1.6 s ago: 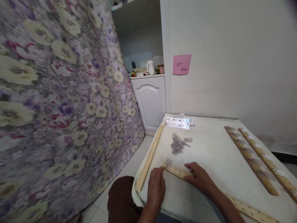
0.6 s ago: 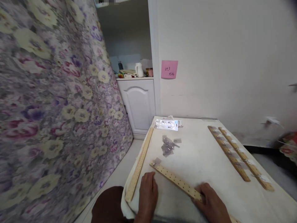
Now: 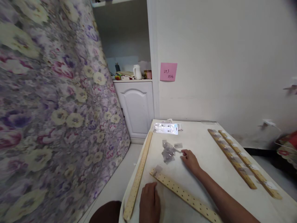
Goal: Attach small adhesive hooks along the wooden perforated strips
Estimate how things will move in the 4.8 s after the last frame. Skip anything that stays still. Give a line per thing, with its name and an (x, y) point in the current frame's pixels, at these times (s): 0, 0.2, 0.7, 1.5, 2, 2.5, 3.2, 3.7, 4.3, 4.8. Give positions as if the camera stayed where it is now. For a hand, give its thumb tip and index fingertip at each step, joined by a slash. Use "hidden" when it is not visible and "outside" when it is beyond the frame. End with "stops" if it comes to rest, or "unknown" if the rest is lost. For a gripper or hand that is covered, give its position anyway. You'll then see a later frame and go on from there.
small clear adhesive hook: (178, 151) (177, 150) (180, 168) (170, 198) (169, 182) (167, 178) stops
left hand: (156, 192)/(158, 185) (156, 191)/(158, 186) (157, 193)/(160, 188) (170, 199)/(168, 191) (164, 197)/(164, 188) (163, 201)/(166, 186) (162, 204)/(165, 185) stops
right hand: (183, 157)/(181, 152) (181, 152)/(180, 153) (184, 167)/(184, 170) (178, 195)/(173, 190) (174, 178)/(169, 175) (172, 175)/(167, 172) (171, 175)/(167, 172) (171, 175)/(167, 172) (171, 175)/(167, 172) (167, 179)/(167, 173)

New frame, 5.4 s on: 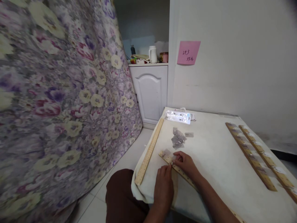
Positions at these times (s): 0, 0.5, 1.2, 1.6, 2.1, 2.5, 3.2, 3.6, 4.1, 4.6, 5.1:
perforated wooden strip: (189, 180) (189, 180) (190, 180) (189, 176) (181, 170) (183, 172) stops
small clear adhesive hook: (174, 160) (173, 160) (172, 153) stops
small clear adhesive hook: hidden hidden hidden hidden hidden (181, 145) (183, 139) (188, 145) (180, 162) stops
right hand: (174, 161)/(174, 155) (174, 161)/(174, 156) (187, 180)/(187, 170) (190, 178)/(190, 176) (181, 172)/(182, 167) (185, 147)/(184, 146) (185, 138)/(187, 141) (192, 144)/(193, 147) (185, 165)/(186, 167) stops

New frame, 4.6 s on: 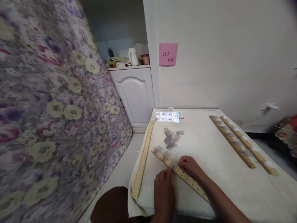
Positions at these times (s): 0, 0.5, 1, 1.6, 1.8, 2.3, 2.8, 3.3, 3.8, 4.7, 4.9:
right hand: (180, 164)/(182, 167) (180, 163)/(182, 167) (178, 162)/(182, 166) (178, 161)/(181, 165) (178, 162)/(181, 166) (178, 161)/(181, 165) (176, 163)/(179, 164) (175, 163)/(179, 164) (179, 160)/(180, 162) (182, 134)/(184, 134) (188, 135)/(189, 136)

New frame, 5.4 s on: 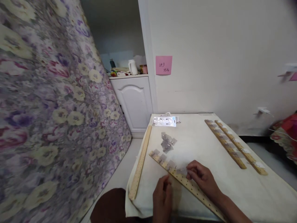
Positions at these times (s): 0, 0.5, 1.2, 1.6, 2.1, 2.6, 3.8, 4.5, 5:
small clear adhesive hook: (183, 172) (181, 190) (180, 179) (178, 171) stops
left hand: (170, 184)/(169, 177) (181, 193)/(178, 182) (179, 192)/(173, 177) (171, 188)/(175, 182) (171, 194)/(176, 181) (171, 193)/(177, 179) (173, 193)/(177, 179) stops
right hand: (189, 170)/(188, 170) (187, 188)/(187, 189) (184, 176)/(184, 174) (181, 171)/(180, 170) (183, 171)/(182, 170) (183, 171)/(182, 170) (183, 171)/(181, 169) (181, 171)/(182, 171) (180, 173)/(182, 171)

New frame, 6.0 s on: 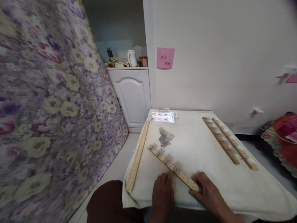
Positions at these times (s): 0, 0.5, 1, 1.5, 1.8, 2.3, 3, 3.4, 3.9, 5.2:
perforated wooden strip: (176, 171) (177, 171) (171, 165) (175, 171) stops
small clear adhesive hook: hidden hidden hidden (170, 137) (170, 137) (170, 137) (188, 167) (188, 168) (189, 177) (189, 181)
right hand: (194, 191)/(194, 185) (195, 189)/(197, 188) (185, 180)/(187, 179) (185, 168)/(186, 170) (172, 143)/(170, 142) (173, 141)/(173, 143) (194, 168)/(192, 167) (195, 170)/(192, 169) (198, 173)/(195, 172) (192, 180)/(191, 179)

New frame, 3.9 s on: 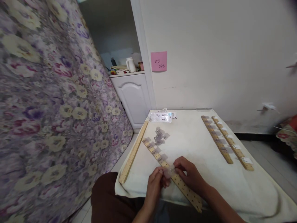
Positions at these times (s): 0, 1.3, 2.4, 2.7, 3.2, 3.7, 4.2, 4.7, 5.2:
small clear adhesive hook: (168, 172) (169, 177) (169, 165) stops
left hand: (164, 169)/(168, 172) (168, 174)/(165, 175) (162, 183)/(167, 174) stops
right hand: (179, 170)/(176, 169) (174, 176)/(174, 175) (173, 164)/(171, 163) stops

